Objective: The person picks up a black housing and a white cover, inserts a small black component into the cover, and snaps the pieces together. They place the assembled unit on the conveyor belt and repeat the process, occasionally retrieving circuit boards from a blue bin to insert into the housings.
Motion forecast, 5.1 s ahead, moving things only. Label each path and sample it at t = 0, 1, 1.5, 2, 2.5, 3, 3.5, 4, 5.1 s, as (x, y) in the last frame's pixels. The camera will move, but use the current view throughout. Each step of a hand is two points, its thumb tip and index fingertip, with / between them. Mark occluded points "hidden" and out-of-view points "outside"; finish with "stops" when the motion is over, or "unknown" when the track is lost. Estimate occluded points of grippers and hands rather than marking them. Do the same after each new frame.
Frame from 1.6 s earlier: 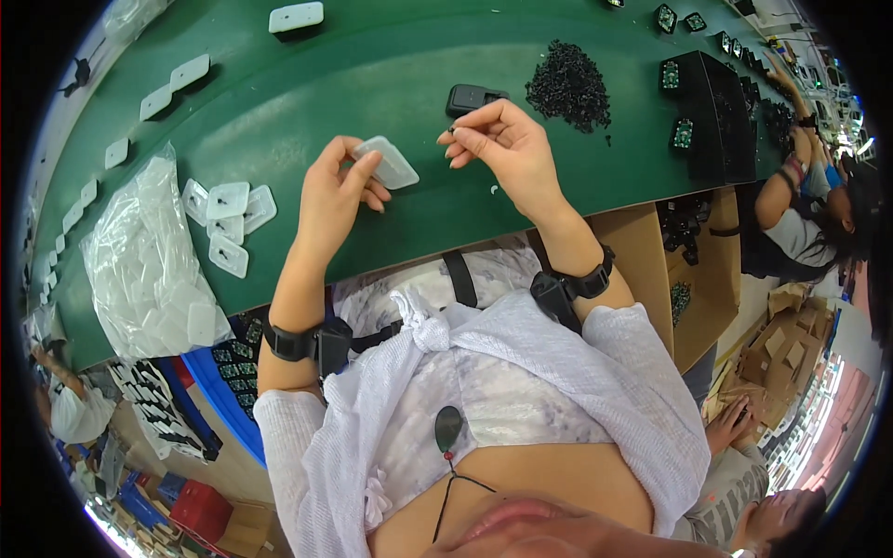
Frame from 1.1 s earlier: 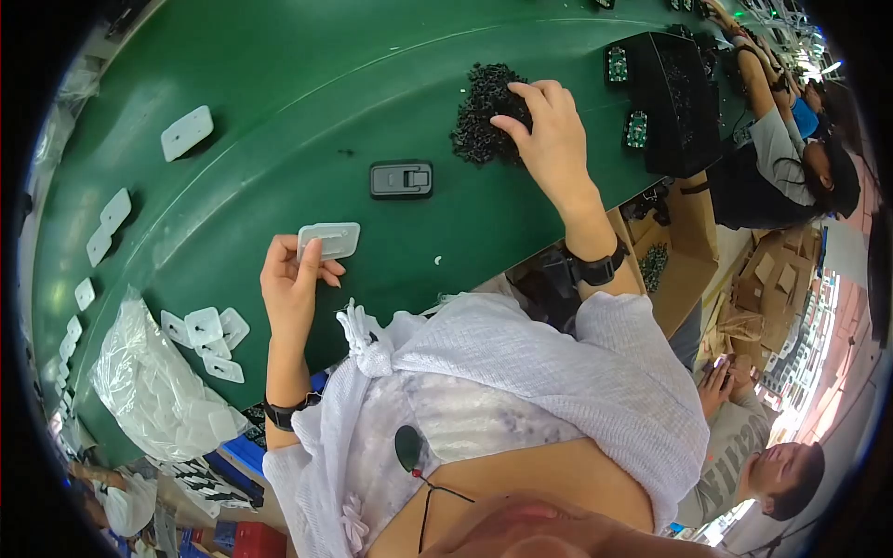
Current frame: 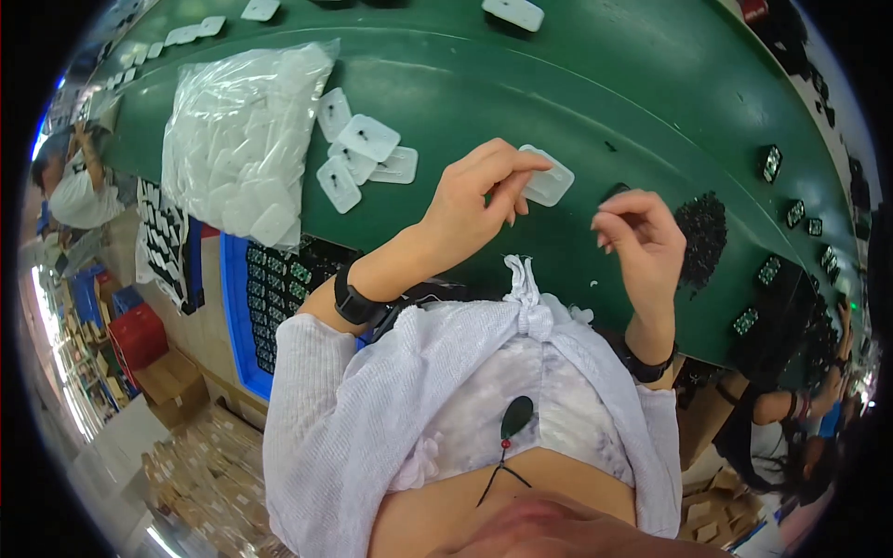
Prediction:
white plastic cover: (546, 177) (552, 159) (547, 181) (548, 176) (546, 174) (544, 180) (558, 208) (545, 171) (534, 179)
black plastic housing: (617, 194) (617, 194) (617, 194) (617, 194) (617, 194) (617, 194) (617, 194) (629, 211) (550, 164)
small black pin component: hidden (561, 169) (537, 187) (542, 189) (535, 181) (529, 186) (540, 205) hidden hidden
left hand: (521, 174)/(544, 168) (525, 174)/(547, 156) (525, 191)/(533, 182) (521, 188)/(528, 164) (526, 188)/(530, 183) (525, 193)/(526, 187) (529, 208)/(538, 201) (537, 149)/(545, 128) (516, 178)/(529, 134)
right hand: (612, 212)/(614, 204) (555, 177)/(564, 169) (553, 194)/(552, 180) (552, 200)/(559, 195) (547, 191)/(556, 191) (540, 197)/(553, 198) (544, 216)/(559, 213) (623, 230)/(637, 198) (552, 172)/(550, 136)

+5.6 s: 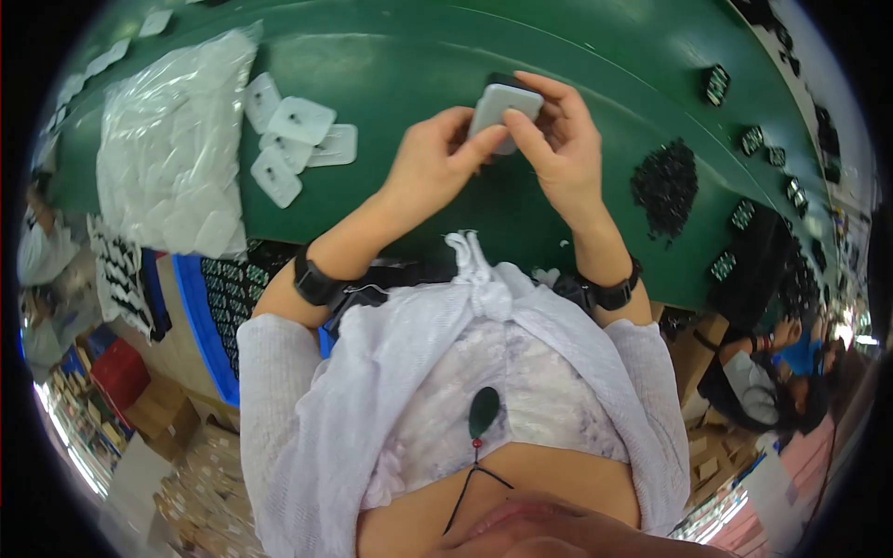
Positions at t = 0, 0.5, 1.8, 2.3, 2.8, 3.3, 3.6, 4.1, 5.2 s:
white plastic cover: (504, 116) outside outside outside hidden hidden hidden hidden hidden
white plastic cover: (301, 120) (311, 124) (353, 113) (405, 79) (470, 105) (524, 122) hidden hidden (563, 21)
white plastic cover: (333, 145) (333, 145) (333, 145) (333, 145) (333, 145) (333, 145) (333, 145) (333, 145) (353, 155)
white plastic cover: (286, 151) (286, 151) (286, 151) (286, 151) (286, 151) (286, 151) (286, 151) (286, 151) (284, 131)
black plastic housing: (511, 86) outside hidden hidden hidden hidden hidden hidden hidden
black plastic housing: (716, 85) (716, 85) (564, 111) (557, 122) (551, 110) (583, 121) (531, 117) (543, 116) hidden
left hand: (503, 128)/(492, 127) (292, 112)/(278, 97) (357, 119)/(361, 71) (397, 87)/(404, 40) (428, 107)/(473, 76) (486, 118)/(539, 92) (467, 116)/(516, 85) (495, 122)/(527, 90) (337, 184)/(350, 127)
right hand: (507, 118)/(517, 74) outside (566, 127)/(575, 102) (565, 132)/(575, 103) (551, 134)/(564, 97) (581, 143)/(600, 109) (534, 139)/(545, 103) (541, 131)/(545, 92) outside

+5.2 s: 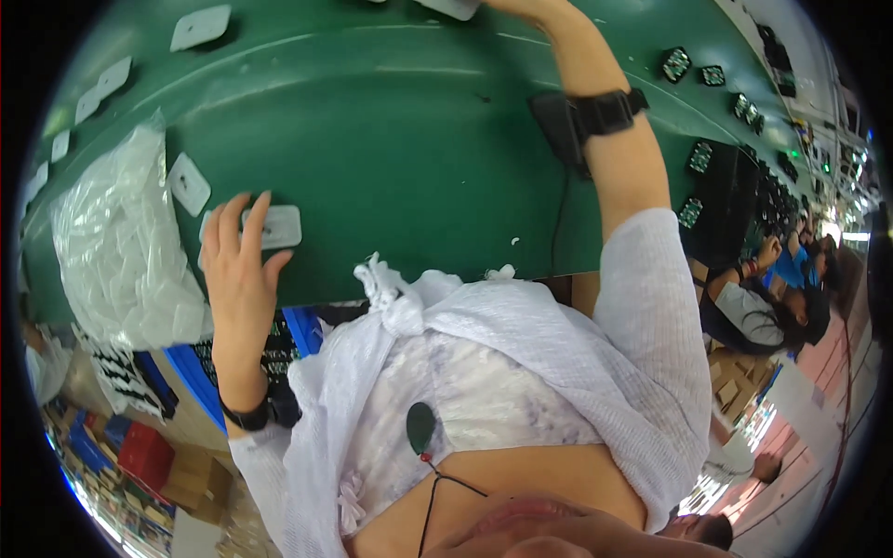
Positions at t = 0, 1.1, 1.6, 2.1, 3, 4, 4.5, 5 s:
white plastic cover: (276, 226) (390, 175) (382, 179) (396, 184) (434, 190) (426, 202) (422, 208) hidden
white plastic cover: (208, 226) hidden (259, 208) stops
black plastic housing: (675, 64) (513, 157) (511, 159) (522, 156) (464, 177) (424, 190) stops
left hand: (275, 250)/(266, 196) (363, 178)/(383, 129) (317, 191)/(360, 143) (372, 171)/(418, 159) (413, 202)/(414, 157) (381, 223)/(413, 178) (371, 200)/(408, 165) (362, 196)/(408, 163)
right hand: outside (505, 164)/(512, 125) (515, 166)/(520, 130) (523, 164)/(535, 130) (475, 181)/(480, 149) (459, 200)/(430, 177) (449, 192)/(429, 169) (447, 197)/(428, 172)

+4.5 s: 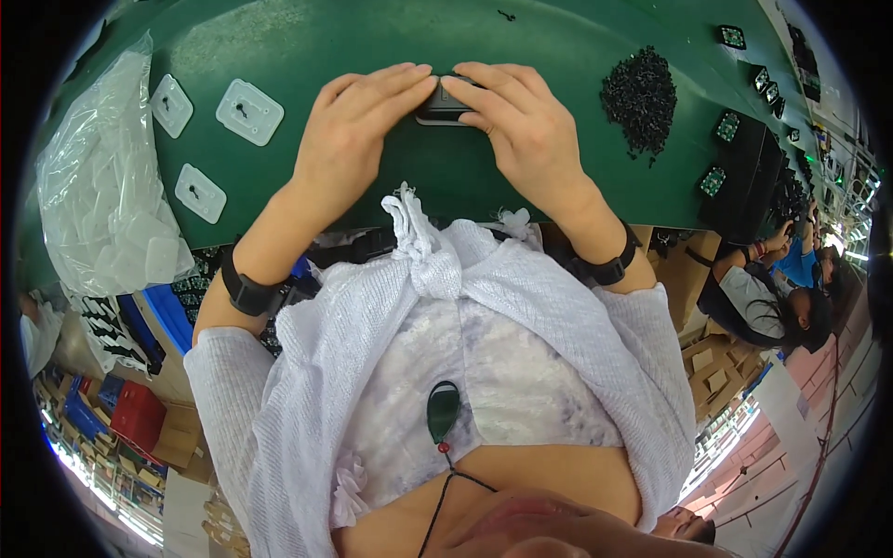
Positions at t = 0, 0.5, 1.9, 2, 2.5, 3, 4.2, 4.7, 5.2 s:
white plastic cover: (441, 121) hidden outside outside outside outside stops
white plastic cover: (250, 112) (250, 112) (250, 112) (250, 112) (256, 74) (365, 60) hidden hidden (475, 36)
black plastic housing: (446, 100) (449, 96) hidden hidden outside outside stops
black plastic housing: (731, 38) (731, 38) (731, 38) (731, 38) (731, 38) (715, 27) (448, 59) (463, 58) (456, 7)
left hand: (381, 113)/(430, 76) (371, 107)/(430, 73) (301, 83)/(257, 77) (265, 100)/(219, 100) (262, 108)/(228, 68) (320, 99)/(331, 48) (380, 78)/(433, 39) (422, 82)/(444, 30) (449, 58)/(444, 54)
right hand: (472, 113)/(453, 81) (469, 118)/(452, 84) outside outside outside (710, 3)/(722, 22) (462, 82)/(452, 46) (469, 66)/(458, 31) (480, 32)/outside

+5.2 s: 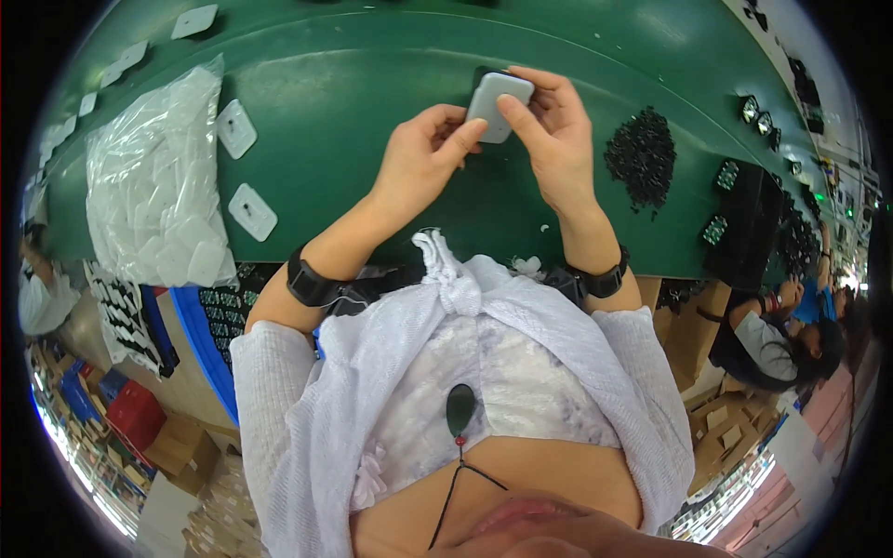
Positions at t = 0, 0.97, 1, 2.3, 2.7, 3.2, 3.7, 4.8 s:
white plastic cover: (498, 106) outside (556, 0) hidden hidden hidden hidden outside
white plastic cover: (236, 128) (290, 93) (299, 92) (456, 118) (449, 131) (455, 118) (462, 104) outside
black plastic housing: (484, 81) outside outside outside stops
black plastic housing: (748, 109) (748, 109) (748, 109) (607, 80) (509, 136) (450, 130) (451, 79) hidden
left hand: (478, 123)/(474, 118) (313, 107)/(285, 90) (320, 107)/(292, 90) (428, 142)/(445, 106) (422, 148)/(438, 105) (403, 156)/(436, 120) (448, 121)/(432, 111) (280, 209)/(242, 185)
right hand: (503, 102)/(511, 69) outside outside (600, 105)/(605, 64) (518, 161)/(519, 121) (463, 156)/(451, 120) (482, 109)/(478, 64) outside

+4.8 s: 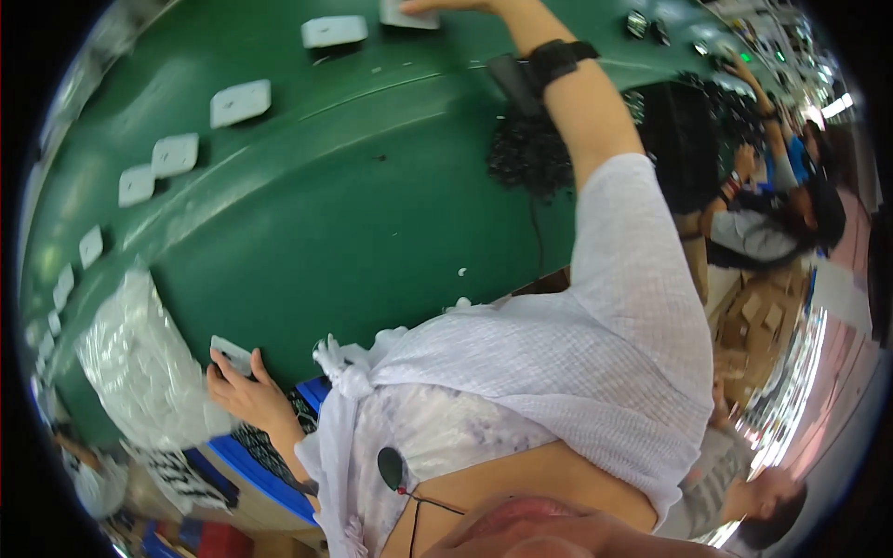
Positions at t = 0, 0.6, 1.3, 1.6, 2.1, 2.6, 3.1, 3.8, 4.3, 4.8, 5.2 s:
white plastic cover: (232, 356) (294, 225) (308, 240) (309, 247) (309, 252) (308, 251) (310, 249) (310, 244) (304, 272) (312, 249) (320, 229)
black plastic housing: (633, 106) (631, 101) (443, 157) (439, 124) (439, 124) (439, 124) (434, 125) (432, 179) (314, 237) (323, 232) (308, 194)
left hand: (250, 349)/(210, 346) (290, 263)/(279, 224) (315, 255)/(288, 222) (312, 264)/(291, 233) (317, 266)/(298, 235) (316, 267)/(300, 235) (311, 266)/(299, 230) (307, 260)/(297, 226) (289, 275)/(284, 238) (318, 270)/(294, 236) (318, 242)/(330, 230)
right hand: (401, 10)/(389, 1) (617, 101)/(632, 93) (453, 164)/(436, 132) (367, 222)/(352, 209) (338, 230)/(321, 231) (341, 228)/(318, 232) (445, 146)/(409, 108) (445, 184)/(433, 150) (338, 241)/(301, 230) (339, 235)/(305, 225) (325, 224)/(309, 183)

